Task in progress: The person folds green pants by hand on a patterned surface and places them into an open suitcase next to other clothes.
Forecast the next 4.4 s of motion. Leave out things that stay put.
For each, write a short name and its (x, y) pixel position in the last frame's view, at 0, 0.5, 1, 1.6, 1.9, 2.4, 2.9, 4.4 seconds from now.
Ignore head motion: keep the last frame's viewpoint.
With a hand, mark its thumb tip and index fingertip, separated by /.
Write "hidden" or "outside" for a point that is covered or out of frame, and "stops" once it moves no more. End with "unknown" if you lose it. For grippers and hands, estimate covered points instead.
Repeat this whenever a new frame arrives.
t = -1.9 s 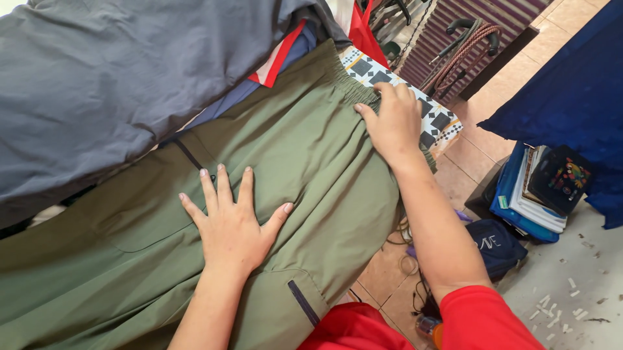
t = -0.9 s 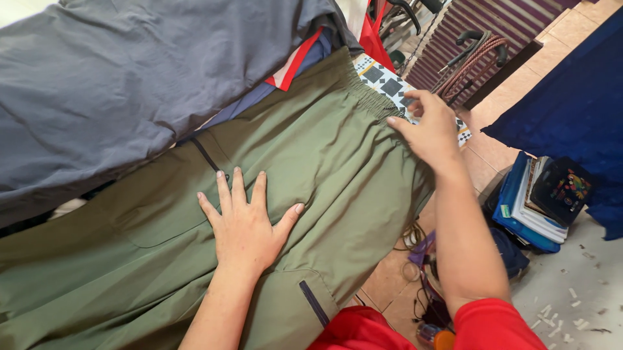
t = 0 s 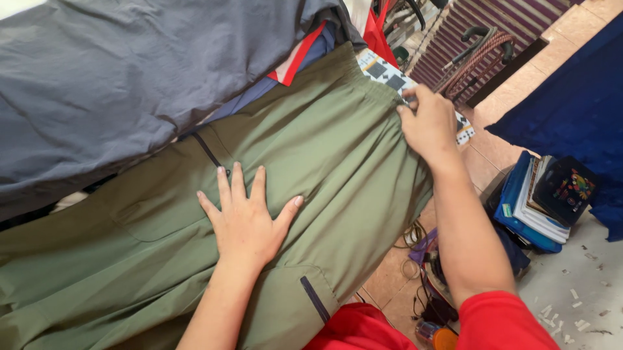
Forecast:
left hand: (300, 201)/(257, 167) (310, 181)/(283, 148) (308, 176)/(277, 144) (306, 178)/(268, 143) (307, 182)/(266, 144) (310, 186)/(262, 145) (307, 185)/(263, 142) (330, 194)/(311, 160)
right hand: (400, 109)/(407, 94) (388, 108)/(401, 91) (391, 107)/(400, 89) (393, 101)/(401, 97) (334, 132)/(339, 104) (335, 166)/(336, 98) (296, 131)/(298, 90) (335, 151)/(349, 138)

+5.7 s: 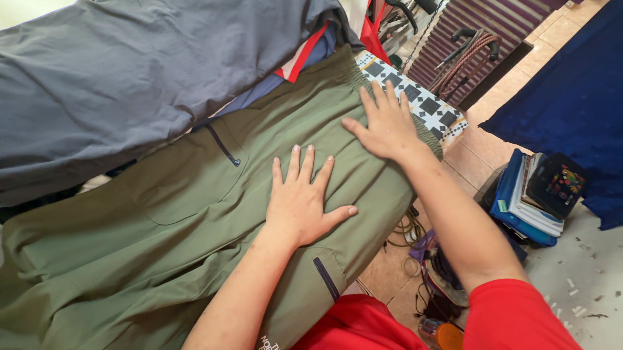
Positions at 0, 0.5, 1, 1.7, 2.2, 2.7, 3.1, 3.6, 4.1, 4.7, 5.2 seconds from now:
olive green cargo pants: (237, 212) (237, 212) (237, 212) (240, 208) (241, 205) (241, 206) (232, 214) (204, 233) (182, 252) (172, 257) (184, 230)
left hand: (356, 210)/(327, 155) (350, 197)/(329, 153) (344, 196)/(327, 154) (351, 201)/(329, 155) (351, 199)/(329, 155) (348, 199)/(325, 153) (341, 179)/(327, 167) (324, 250)/(318, 193) (242, 229)/(238, 225) (188, 336)/(183, 320) (100, 213)/(86, 219)
right hand: (344, 121)/(363, 85) (343, 123)/(362, 87) (357, 165)/(363, 124) (399, 117)/(409, 102) (394, 131)/(416, 95) (436, 147)/(436, 87) (412, 99)/(397, 86) (373, 86)/(366, 73) (371, 83)/(363, 51) (395, 79)/(392, 71) (343, 55)/(351, 38)

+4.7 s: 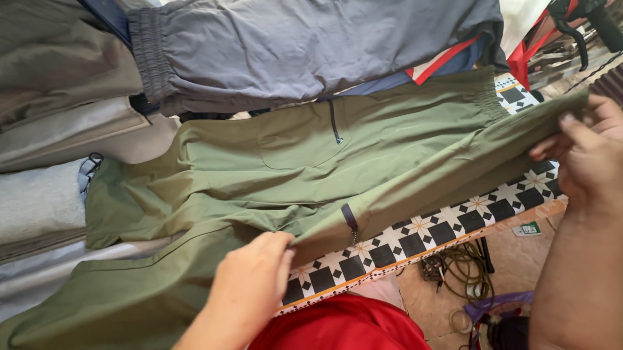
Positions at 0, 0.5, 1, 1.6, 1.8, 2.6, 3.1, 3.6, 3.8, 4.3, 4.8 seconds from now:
olive green cargo pants: (287, 190) (302, 177) (300, 184) (299, 181) (299, 177) (318, 195) (312, 212) stops
left hand: (290, 251)/(290, 238) (270, 129)/(258, 130) (272, 128)/(265, 128) (272, 133)/(262, 133) (269, 133)/(255, 134) (234, 203)/(225, 207) (282, 150)/(270, 152) (291, 142)/(276, 138) (344, 147)/(334, 137) (372, 138)/(346, 105) (375, 135)/(348, 104)
right hand: (566, 116)/(566, 107) (513, 75)/(529, 62) (468, 91)/(479, 80) (492, 87)/(492, 82) (507, 88)/(510, 83) outside (516, 102)/(502, 93) (486, 97)/(485, 86) (453, 106)/(461, 82) (410, 137)/(422, 101) (442, 118)/(463, 90)

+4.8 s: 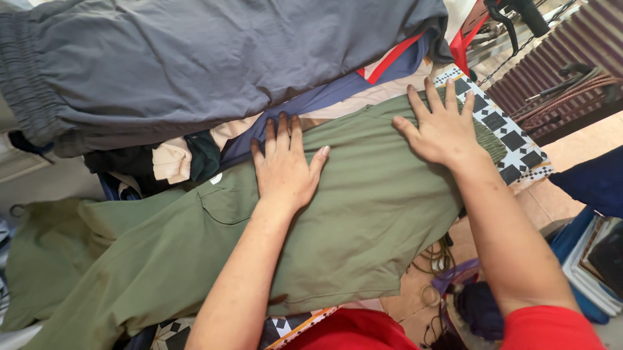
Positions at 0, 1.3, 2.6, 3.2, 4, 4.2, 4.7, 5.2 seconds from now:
olive green cargo pants: (277, 222) (277, 222) (300, 206) (294, 206) (288, 206) (297, 202) (294, 203) (300, 201)
left hand: (327, 148)/(293, 116) (337, 180)/(313, 144) (239, 193)/(209, 184) (143, 248)/(105, 253) outside outside outside outside
right hand: (394, 120)/(411, 86) (382, 130)/(392, 94) (277, 150)/(278, 142) (276, 152)/(277, 143) (170, 212)/(159, 203) outside outside outside

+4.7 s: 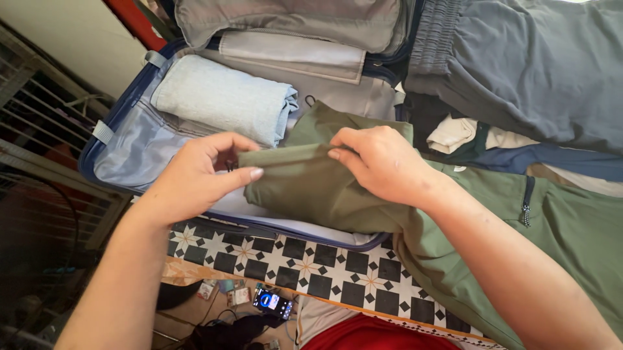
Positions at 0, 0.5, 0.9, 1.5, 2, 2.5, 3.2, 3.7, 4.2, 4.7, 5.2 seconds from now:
olive green cargo pants: (472, 238) (480, 240) (480, 232) (482, 235) (471, 245) (466, 241) (474, 238) (451, 224) (429, 222) (421, 224) (428, 223)
left hand: (258, 176)/(260, 162) (290, 134)/(290, 137) (325, 123)/(309, 114) (295, 116)/(280, 78) (259, 128)/(265, 125) (246, 127)/(270, 119) (261, 145)/(263, 144) (205, 68)/(201, 59) (202, 97)/(199, 93) (240, 124)/(227, 116) (227, 135)/(216, 125)
right hand: (332, 155)/(333, 146) (322, 197)/(336, 189) (326, 199)/(339, 196) (319, 173)/(320, 156) (280, 159)/(268, 140) (278, 141)/(274, 125) (289, 129)/(285, 100) (503, 212)/(518, 171) (509, 204)/(522, 168) stops

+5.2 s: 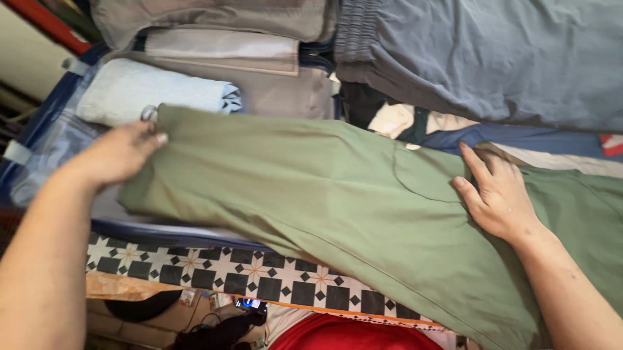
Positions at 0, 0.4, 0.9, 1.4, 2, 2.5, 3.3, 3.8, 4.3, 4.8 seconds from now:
olive green cargo pants: (385, 209) (413, 222) (413, 222) (413, 222) (413, 222) (413, 222) (413, 222) (413, 222) (413, 222) (447, 231)
left hand: (164, 141)/(153, 131) (301, 156)/(273, 150) (510, 204)/(501, 163) (508, 217)/(498, 167) (503, 220)/(494, 163) (507, 221)/(495, 167) (508, 221)/(494, 171) (509, 221)/(497, 169) (509, 222)/(498, 171) (561, 269)/(561, 216)
right hand: (456, 183)/(464, 146) (469, 186)/(488, 148) (511, 198)/(532, 164) (592, 209)/outside (494, 203)/(513, 168) (606, 215)/outside (602, 241)/outside (583, 229)/outside (547, 217)/(577, 182) outside

